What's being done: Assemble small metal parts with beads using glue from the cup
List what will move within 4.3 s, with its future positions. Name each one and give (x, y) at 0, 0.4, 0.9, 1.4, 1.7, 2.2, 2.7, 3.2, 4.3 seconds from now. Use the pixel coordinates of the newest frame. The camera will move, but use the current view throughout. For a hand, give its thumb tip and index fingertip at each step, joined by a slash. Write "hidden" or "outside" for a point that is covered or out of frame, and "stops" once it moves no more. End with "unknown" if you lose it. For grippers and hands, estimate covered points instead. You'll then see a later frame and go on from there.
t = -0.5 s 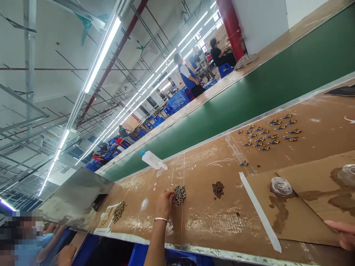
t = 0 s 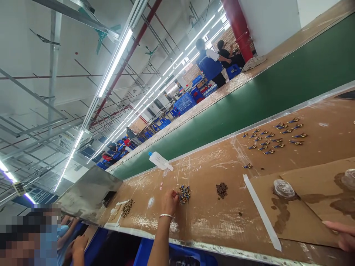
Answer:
blue and gold metal part: (178, 194) (177, 191) (211, 190) (239, 180) (279, 177) outside outside outside (249, 191)
left hand: (179, 193)/(176, 190) (178, 191)/(177, 192) (211, 193)/(205, 189) (238, 184)/(231, 181) (283, 180)/(263, 173) outside outside outside (251, 190)/(240, 191)

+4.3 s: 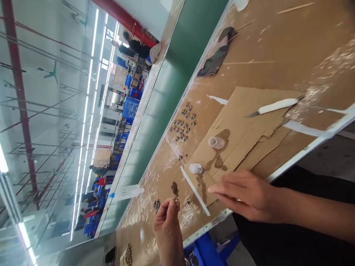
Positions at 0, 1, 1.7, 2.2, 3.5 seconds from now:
blue and gold metal part: (176, 199) (187, 205) (188, 203) (188, 202) (214, 229)
small brown bead: (189, 202) (189, 203) (189, 202) (189, 202) (218, 224)
left hand: (173, 202)/(173, 202) (186, 207)/(186, 208) (186, 204)/(186, 206) (188, 202)/(188, 205) (210, 236)/(216, 233)
right hand: (220, 195)/(211, 193) (215, 198)/(208, 196) (216, 196)/(209, 194) (217, 195)/(209, 192) (219, 233)/(216, 230)

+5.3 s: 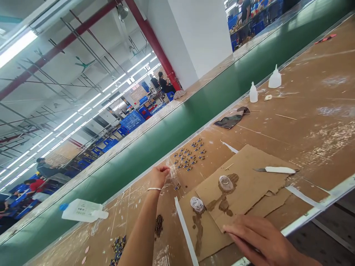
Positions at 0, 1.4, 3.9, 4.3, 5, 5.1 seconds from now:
blue and gold metal part: (177, 187) (177, 187) outside outside outside outside
right hand: (240, 234)/(226, 231) (238, 237)/(226, 234) outside outside outside outside

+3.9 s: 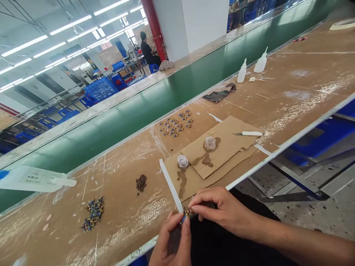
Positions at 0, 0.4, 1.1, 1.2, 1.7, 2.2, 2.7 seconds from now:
blue and gold metal part: (186, 213) (191, 214) (192, 212) (191, 211) (193, 213) (194, 213) (195, 209)

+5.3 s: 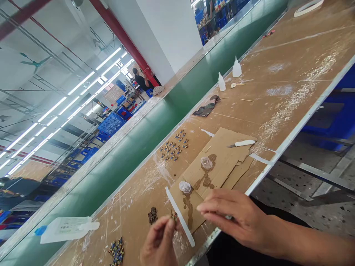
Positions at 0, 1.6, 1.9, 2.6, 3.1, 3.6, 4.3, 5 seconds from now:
small brown bead: hidden hidden hidden (147, 240) (150, 237) (160, 235) (167, 238) (167, 235)
right hand: (207, 217)/(198, 215) (214, 191)/(205, 190) (215, 191)/(206, 190) (217, 202)/(210, 193) (216, 201)/(211, 192) (214, 196)/(207, 194) stops

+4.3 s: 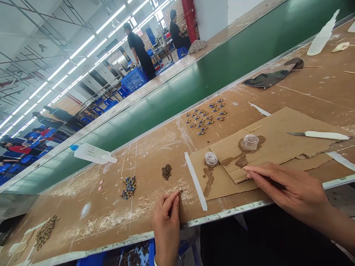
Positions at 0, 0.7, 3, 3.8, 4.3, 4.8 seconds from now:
blue and gold metal part: hidden hidden (131, 199) (223, 156) (254, 129) (266, 128)
left hand: (178, 199)/(180, 194) (181, 200)/(182, 190) (133, 202)/(125, 199) (226, 159)/(211, 152) (260, 129)/(245, 128) (275, 129)/(257, 130)
right hand: (254, 175)/(247, 169) (253, 175)/(245, 169) (254, 181)/(244, 171) (270, 169)/(257, 165) (273, 166)/(260, 168) (277, 164)/(270, 172)

